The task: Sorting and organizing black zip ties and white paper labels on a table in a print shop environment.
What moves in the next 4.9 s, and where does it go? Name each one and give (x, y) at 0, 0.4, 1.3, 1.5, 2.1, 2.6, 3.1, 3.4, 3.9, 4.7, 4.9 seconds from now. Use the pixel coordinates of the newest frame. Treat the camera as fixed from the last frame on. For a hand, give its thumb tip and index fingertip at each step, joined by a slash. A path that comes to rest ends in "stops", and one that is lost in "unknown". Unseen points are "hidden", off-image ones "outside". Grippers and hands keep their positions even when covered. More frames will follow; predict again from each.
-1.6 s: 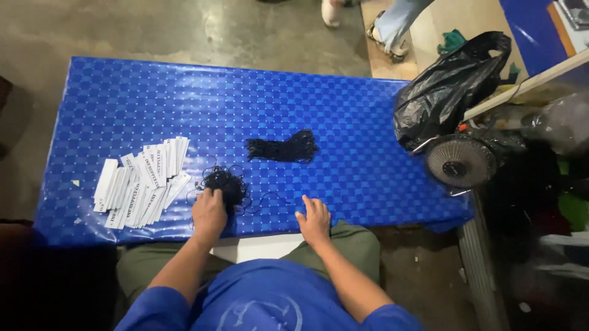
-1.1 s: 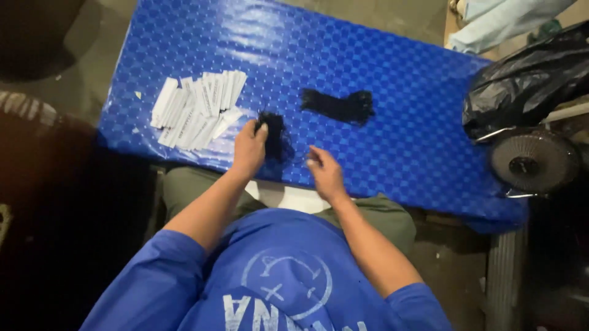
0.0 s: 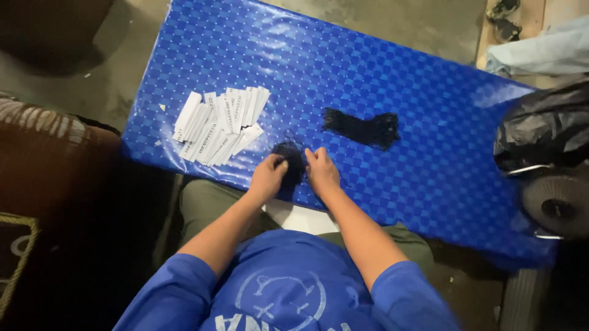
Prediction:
tangled clump of black ties: (288, 161) (289, 163) (312, 165) (309, 150) (291, 156) stops
single black tie: hidden hidden hidden hidden hidden hidden hidden hidden (334, 182) (350, 155) (351, 149)
left hand: (287, 162)/(284, 158) (295, 185)/(297, 159) (305, 169)/(312, 150) (303, 157)/(310, 135) (302, 195)/(294, 188) (300, 189)/(292, 182) (302, 188)/(306, 179) (314, 181)/(321, 176) (306, 166)/(302, 167) (319, 144)/(317, 148) (314, 140)/(313, 138)
right hand: (308, 168)/(306, 152) (315, 174)/(310, 166) (334, 189)/(336, 187) (337, 187)/(338, 185) (332, 191)/(332, 188) (330, 192)/(330, 190) (321, 195)/(322, 191) (318, 195)/(314, 193) (357, 195)/(355, 197) (380, 166)/(381, 163) (385, 162)/(388, 156)

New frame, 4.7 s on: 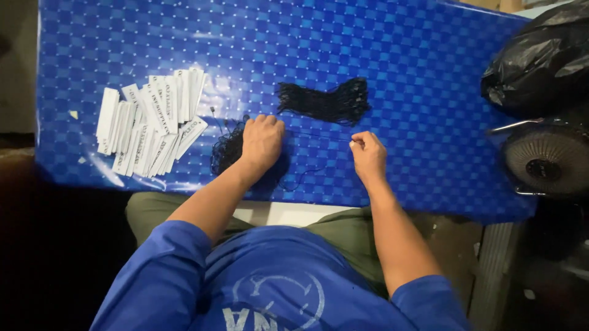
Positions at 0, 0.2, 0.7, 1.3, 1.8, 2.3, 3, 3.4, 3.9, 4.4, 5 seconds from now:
single black tie: hidden hidden hidden hidden hidden hidden hidden (319, 162) (316, 163) (316, 136) (318, 129)
left hand: (279, 130)/(277, 134) (273, 126)/(271, 124) (312, 175)/(312, 149) (307, 150)/(305, 129) (257, 187)/(265, 167) (286, 167)/(287, 166) (303, 181)/(300, 164) (274, 164)/(274, 160) (275, 157)/(271, 157) (277, 132)/(270, 134) (304, 176)/(296, 144)
right hand: (353, 143)/(354, 139) (358, 138)/(361, 131) (325, 171)/(336, 150) (331, 151)/(341, 135) (308, 188)/(312, 169) (309, 194)/(316, 175) (300, 181)/(299, 180) (366, 160)/(365, 160) (357, 166)/(356, 165) (355, 144)/(356, 139) (331, 166)/(343, 148)

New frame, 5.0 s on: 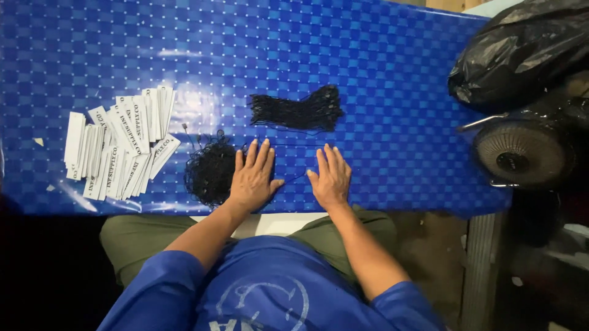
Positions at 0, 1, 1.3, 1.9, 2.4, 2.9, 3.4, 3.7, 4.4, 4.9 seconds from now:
single black tie: hidden hidden hidden hidden hidden hidden hidden (258, 186) (287, 171) (291, 139)
left hand: (282, 182)/(272, 151) (274, 152)/(269, 128) (284, 146)/(285, 100) (280, 139)/(278, 99) (274, 124)/(271, 104) (223, 136)/(214, 115) (237, 201)/(235, 181) (246, 201)/(238, 177) (245, 173)/(241, 174) (253, 144)/(252, 127)
right hand: (309, 169)/(319, 151) (314, 154)/(326, 137) (310, 114)/(322, 82) (315, 137)/(316, 98) (322, 136)/(319, 103) (278, 175)/(278, 162) (255, 181)/(258, 179) (270, 182)/(271, 184) (330, 170)/(332, 170) (331, 148)/(336, 144)

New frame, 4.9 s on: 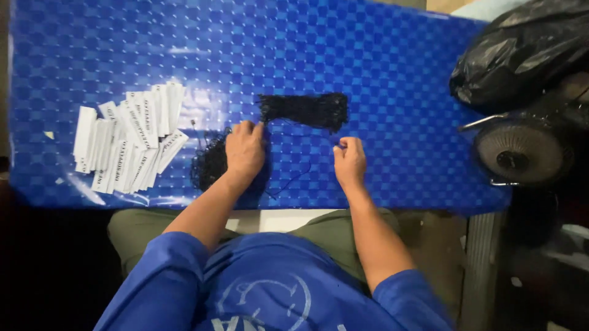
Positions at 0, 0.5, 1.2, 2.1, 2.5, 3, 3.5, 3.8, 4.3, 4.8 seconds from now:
left hand: (262, 142)/(261, 125) (296, 171)/(291, 144) (292, 168)/(286, 140) (296, 172)/(286, 146) (303, 184)/(301, 154) (301, 170)/(293, 142) (306, 167)/(298, 142) (269, 159)/(275, 149) (240, 199)/(238, 174) (226, 176)/(221, 178)
right hand: (338, 147)/(342, 143) (309, 157)/(317, 141) (324, 163)/(335, 146) (323, 170)/(331, 152) (322, 174)/(331, 152) (317, 168)/(327, 149) (315, 158)/(327, 139) (310, 167)/(314, 152) (279, 197)/(278, 182) (285, 197)/(290, 178)

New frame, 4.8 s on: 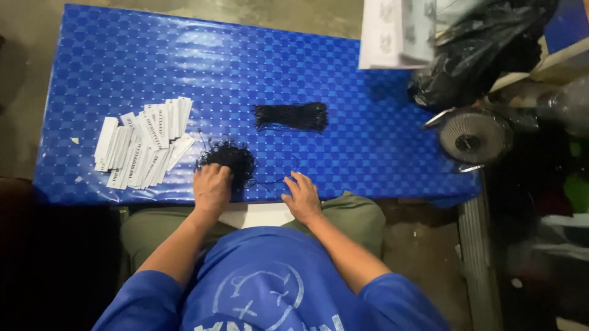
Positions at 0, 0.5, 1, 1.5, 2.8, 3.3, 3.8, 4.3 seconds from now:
single black tie: hidden hidden hidden hidden (261, 159) (278, 154) (293, 157) (294, 143)
left hand: (230, 175)/(225, 177) (233, 180)/(227, 167) (228, 182)/(225, 176) (232, 160)/(226, 162) (238, 167)/(239, 166) (251, 164)/(252, 164) (256, 158)/(253, 160) (264, 144)/(260, 147)
right hand: (282, 195)/(285, 179) (283, 196)/(284, 180) (282, 195)/(284, 180) (283, 191)/(285, 177) (281, 152)/(280, 156) (303, 142)/(302, 145) (330, 156)/(329, 159) (325, 148)/(325, 147)

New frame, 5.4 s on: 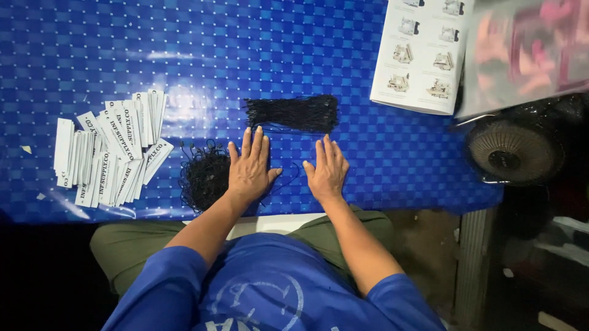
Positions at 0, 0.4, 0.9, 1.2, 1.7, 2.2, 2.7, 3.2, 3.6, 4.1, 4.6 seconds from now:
tangled clump of black ties: (208, 177) (208, 177) (208, 177) (208, 177) (213, 174) (209, 194) (210, 185) (214, 176) (206, 191) stops
single black tie: hidden hidden hidden hidden hidden hidden (224, 183) (225, 198) (240, 180) (252, 177) (251, 170)
left hand: (281, 170)/(265, 138) (291, 183)/(285, 153) (282, 157)/(284, 143) (230, 167)/(224, 149) (222, 170)/(216, 165) (216, 168)/(215, 167) (234, 165)/(227, 166) (223, 176)/(220, 165) (237, 175)/(240, 172) (233, 184)/(236, 179) (220, 183)/(226, 183)
right hand: (305, 162)/(319, 142) (302, 172)/(312, 149) (302, 156)/(310, 137) (301, 178)/(308, 161) (286, 194)/(292, 175) (250, 193)/(251, 172) (226, 180)/(235, 183) (243, 180)/(242, 180) (239, 184)/(238, 189) (270, 177)/(269, 174) (278, 158)/(277, 161)

